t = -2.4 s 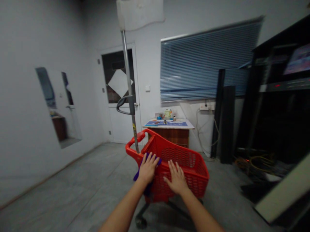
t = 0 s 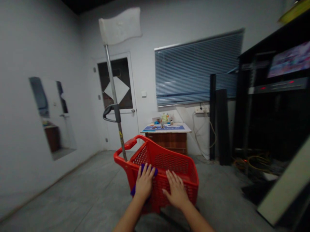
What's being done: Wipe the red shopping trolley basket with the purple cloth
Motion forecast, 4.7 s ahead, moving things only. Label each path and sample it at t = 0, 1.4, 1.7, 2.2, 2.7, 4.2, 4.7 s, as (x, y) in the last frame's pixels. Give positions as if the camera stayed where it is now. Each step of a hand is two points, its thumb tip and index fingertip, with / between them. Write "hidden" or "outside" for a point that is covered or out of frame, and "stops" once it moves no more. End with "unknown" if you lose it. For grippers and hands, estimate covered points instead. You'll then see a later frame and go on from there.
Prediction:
purple cloth: (143, 180) (149, 186) (148, 184) (145, 188) (146, 190) (144, 192) (146, 193)
left hand: (151, 176)/(155, 168) (155, 181)/(163, 171) (151, 181)/(158, 169) (148, 186)/(153, 174) (149, 183)/(148, 174) (146, 192)/(151, 179) (150, 192)/(156, 180)
right hand: (163, 189)/(166, 172) (162, 191)/(165, 172) (163, 193)/(165, 174) (164, 194)/(165, 174) (169, 195)/(164, 178) (168, 204)/(161, 188) (168, 202)/(162, 188)

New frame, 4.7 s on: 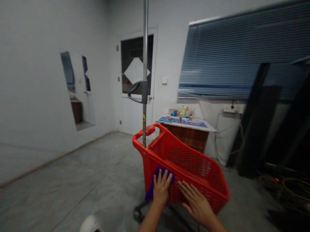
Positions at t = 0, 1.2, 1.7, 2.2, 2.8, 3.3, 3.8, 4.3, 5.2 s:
red shopping trolley: (177, 173) (175, 171) (174, 170) (174, 168) (173, 168) (174, 167) (175, 166) stops
purple cloth: (159, 184) (160, 185) (166, 186) (176, 187) (181, 191) (183, 185) (179, 182) (172, 178) (173, 181)
left hand: (163, 184)/(171, 175) (165, 183)/(172, 175) (174, 186)/(182, 180) (183, 189)/(193, 185) (193, 191)/(198, 182) (189, 180)/(194, 171) (187, 178)/(190, 170) (182, 172)/(183, 165) (186, 172)/(186, 168)
right hand: (184, 202)/(178, 186) (188, 202)/(180, 189) (196, 204)/(188, 191) (203, 211)/(195, 195) (210, 214)/(203, 197) (212, 210)/(203, 194) (210, 204)/(203, 190) (205, 199)/(200, 184) (202, 195)/(201, 179)

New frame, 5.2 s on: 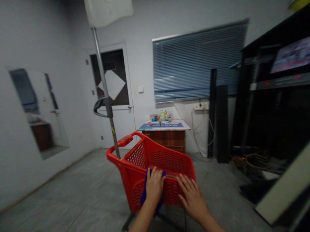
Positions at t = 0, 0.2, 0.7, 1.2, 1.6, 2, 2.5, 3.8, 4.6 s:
purple cloth: (152, 188) (154, 190) (153, 196) (154, 196) (157, 197) (151, 194) (156, 198) (150, 191) (150, 193)
left hand: (163, 175)/(164, 171) (165, 176)/(165, 172) (163, 179)/(163, 176) (163, 181)/(163, 177) (164, 181)/(165, 177) (161, 180)/(162, 175) (163, 184)/(164, 177) (158, 179)/(159, 173) (161, 179)/(162, 175)
right hand: (180, 193)/(177, 178) (177, 194)/(176, 178) (169, 199)/(170, 181) (170, 199)/(171, 181) (167, 202)/(170, 181) (167, 205)/(169, 182) (165, 205)/(168, 182) (162, 205)/(168, 183) (161, 202)/(167, 180)

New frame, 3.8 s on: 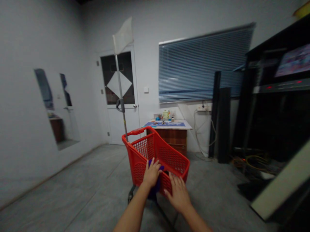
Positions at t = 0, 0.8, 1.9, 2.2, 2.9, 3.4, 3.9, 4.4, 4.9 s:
red shopping trolley: (156, 160) (158, 158) (159, 158) stops
purple cloth: (154, 179) (154, 180) (154, 178) (150, 180) (151, 181) (152, 183) (147, 185) (148, 188) (150, 188)
left hand: (161, 170)/(162, 165) (163, 169)/(164, 166) (161, 169)/(162, 165) (158, 169)/(160, 165) (159, 172)/(161, 168) (160, 174)/(162, 169) (158, 174)/(160, 171) stops
right hand: (164, 189)/(169, 173) (163, 187)/(169, 171) (162, 187)/(169, 175) (160, 189)/(165, 176) (167, 178)/(169, 172) (169, 177)/(171, 173) (171, 174)/(172, 167) (169, 174)/(170, 168) (167, 174)/(169, 168)

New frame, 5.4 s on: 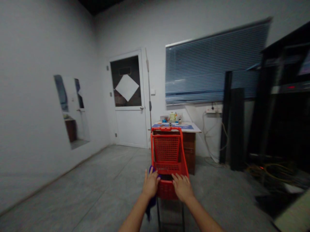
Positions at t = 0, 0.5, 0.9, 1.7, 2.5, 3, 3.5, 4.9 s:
red shopping trolley: (169, 161) (169, 161) (169, 161) (169, 162) (172, 163) (172, 164) (172, 163) (177, 164)
purple cloth: (151, 191) (155, 193) (157, 194) (160, 195) (156, 196) (157, 195) (157, 195) (153, 194)
left hand: (158, 177)/(160, 173) (161, 181)/(163, 174) (164, 180)/(164, 174) (168, 182)/(167, 176) (164, 181)/(165, 176) (164, 180)/(165, 175) (164, 181)/(165, 175) (162, 179)/(163, 176)
right hand: (174, 180)/(172, 174) (176, 179)/(175, 174) (174, 180)/(173, 173) (173, 181)/(172, 173) (170, 187)/(171, 176) (170, 187)/(170, 176) (170, 187)/(171, 176) (168, 193)/(170, 178)

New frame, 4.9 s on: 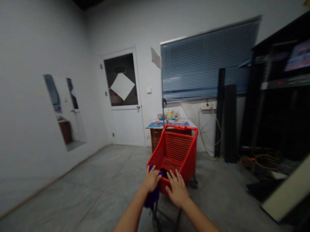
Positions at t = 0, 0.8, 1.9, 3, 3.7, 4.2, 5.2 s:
red shopping trolley: (174, 160) (174, 160) (173, 160) (172, 160) (176, 161) (180, 161) (185, 162)
right hand: (166, 187)/(168, 173) (165, 187)/(169, 172) (165, 187)/(169, 171) (168, 185)/(172, 170) (166, 188)/(170, 172) (170, 178)/(173, 166) (170, 181)/(173, 168)

